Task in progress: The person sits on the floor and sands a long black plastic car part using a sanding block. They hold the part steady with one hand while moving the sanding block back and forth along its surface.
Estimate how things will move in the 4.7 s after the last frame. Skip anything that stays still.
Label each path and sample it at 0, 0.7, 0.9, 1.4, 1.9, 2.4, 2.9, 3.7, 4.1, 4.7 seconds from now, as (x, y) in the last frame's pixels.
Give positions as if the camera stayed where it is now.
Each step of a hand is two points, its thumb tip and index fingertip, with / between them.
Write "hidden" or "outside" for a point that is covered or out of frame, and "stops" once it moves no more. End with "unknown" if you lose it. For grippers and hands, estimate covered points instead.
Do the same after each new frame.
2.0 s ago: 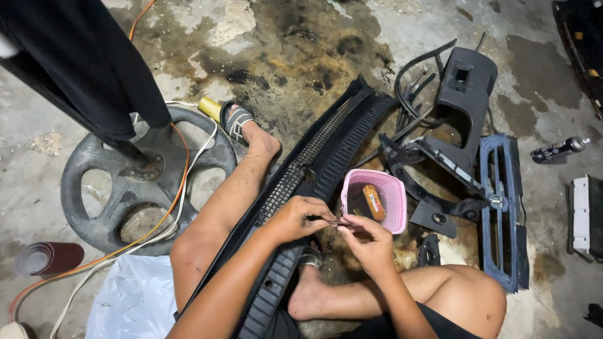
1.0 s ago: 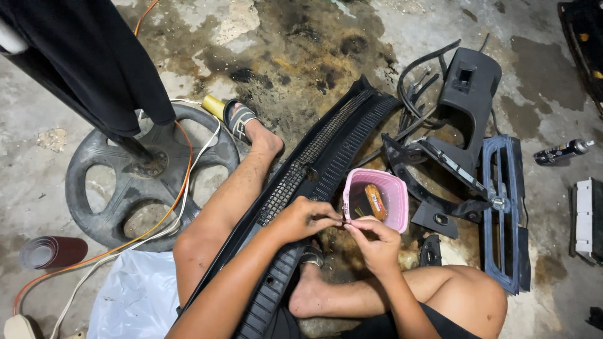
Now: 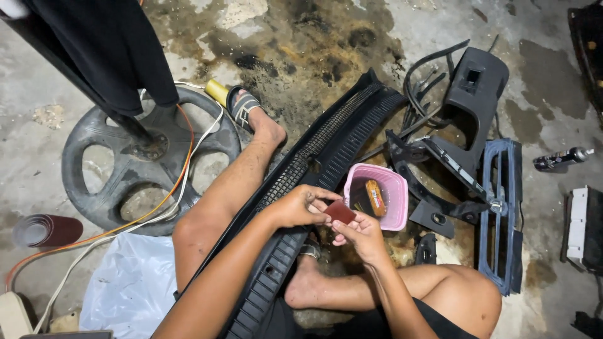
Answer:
small reddish-brown sandpaper piece: (340, 213) (340, 213) (339, 215) (344, 219) (346, 221) (340, 223) (340, 228) (339, 225) (339, 225) (375, 199)
left hand: (330, 218)/(342, 196) (328, 218)/(342, 196) (327, 219)/(341, 201) (340, 213)/(344, 212) (334, 224)/(325, 223) (339, 213)/(331, 225) (335, 231)/(342, 223) (339, 216)/(347, 213) (340, 216)/(339, 214) (319, 179)/(318, 160)
right hand: (334, 222)/(337, 218) (340, 220)/(338, 213) (342, 219)/(337, 215) (336, 220)/(335, 220) (338, 221)/(337, 227) (341, 226)/(337, 225) (341, 229)/(338, 223) (337, 222)/(333, 224) (340, 223)/(334, 224) (382, 199)/(377, 200)

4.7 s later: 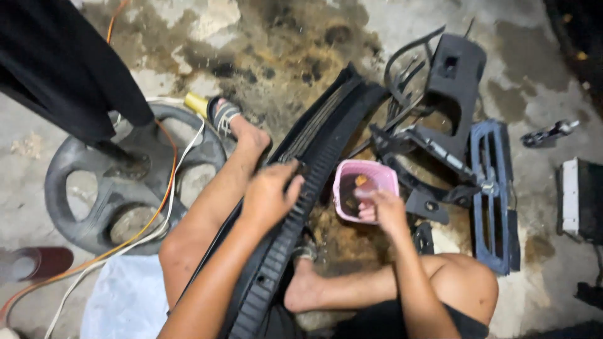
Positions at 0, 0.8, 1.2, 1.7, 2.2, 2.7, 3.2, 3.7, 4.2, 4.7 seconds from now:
small reddish-brown sandpaper piece: (365, 194) (357, 197) (324, 212) (309, 223) (311, 230) (300, 226) (312, 233) (308, 222) (313, 231) (303, 222)
left hand: (301, 181)/(299, 162) (272, 176)/(264, 171) (274, 175)/(266, 171) (273, 176)/(268, 176) (276, 177)/(267, 177) (276, 177)/(267, 181) (276, 178)/(268, 180) (276, 179)/(268, 180) (276, 180)/(269, 175) (276, 179)/(268, 175)
right hand: (371, 193)/(366, 195) (357, 198)/(356, 194) (326, 207)/(320, 205) (301, 222)/(307, 211) (298, 232)/(305, 223) (288, 224)/(292, 220) (298, 235)/(300, 231) (291, 224)/(297, 217) (295, 232)/(302, 227) (288, 229)/(294, 221)

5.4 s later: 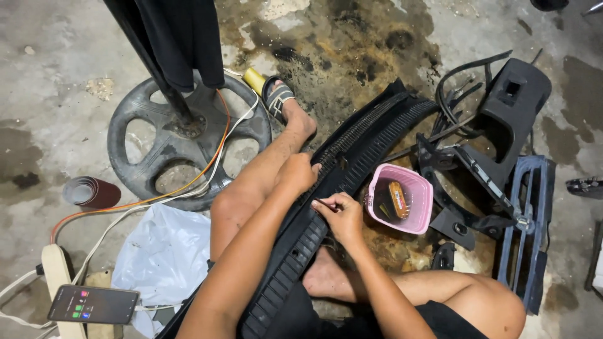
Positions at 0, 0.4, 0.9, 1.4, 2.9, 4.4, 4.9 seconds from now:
small reddish-brown sandpaper piece: (328, 204) (365, 232) (344, 220) (336, 214) (364, 228) (362, 186) (319, 253)
right hand: (311, 205)/(319, 201) (348, 233)/(355, 229) (332, 221)/(335, 214) (325, 215)/(325, 208) (353, 227)/(358, 220) (363, 195)/(362, 176) (323, 264)/(315, 243)

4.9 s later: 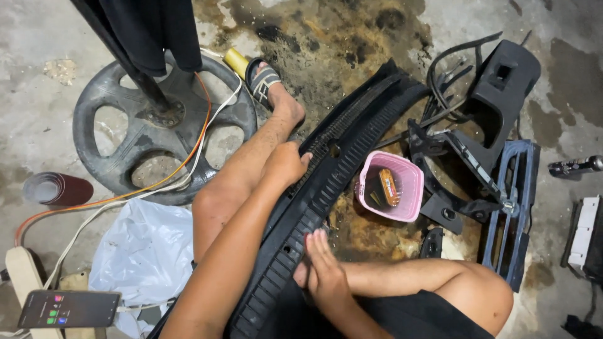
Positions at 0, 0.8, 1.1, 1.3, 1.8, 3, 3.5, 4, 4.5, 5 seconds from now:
long black plastic car cowl panel: (315, 176) (315, 176) (314, 177) (313, 177) (312, 178) (313, 175) (308, 166) (319, 162) (322, 167) (328, 163)
small reddish-brown sandpaper piece: (311, 247) (328, 216) (349, 182) (301, 260) (313, 233) (393, 202) (389, 207) (384, 205) (385, 210) (383, 213)
left hand: (309, 155)/(298, 148) (310, 153)/(299, 152) (309, 155)/(297, 153) (308, 155)/(297, 153) (308, 155)/(296, 150) (307, 154)/(296, 145) (295, 141)/(284, 141) (310, 138)/(293, 124) (285, 176)/(271, 177) (292, 168)/(280, 171)
right hand: (315, 259)/(306, 237) (333, 235)/(327, 209) (350, 194)/(348, 169) (310, 277)/(298, 254) (315, 259)/(312, 226) (402, 205)/(392, 189) (398, 209)/(392, 194) (392, 207)/(386, 195) (394, 211)/(388, 198) (389, 214)/(385, 203)

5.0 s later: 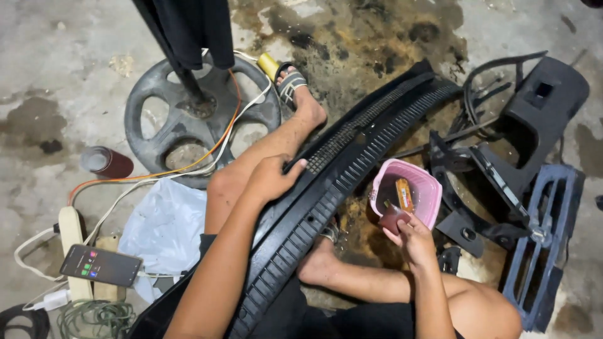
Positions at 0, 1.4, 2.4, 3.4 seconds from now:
small reddish-brown sandpaper piece: (394, 219) (391, 208) (382, 201) (348, 191)
left hand: (304, 161)/(293, 164) (314, 187)/(301, 161) stops
right hand: (400, 221)/(397, 210) (391, 209)/(389, 200) (382, 199)/(377, 191) (347, 210)/(346, 186)

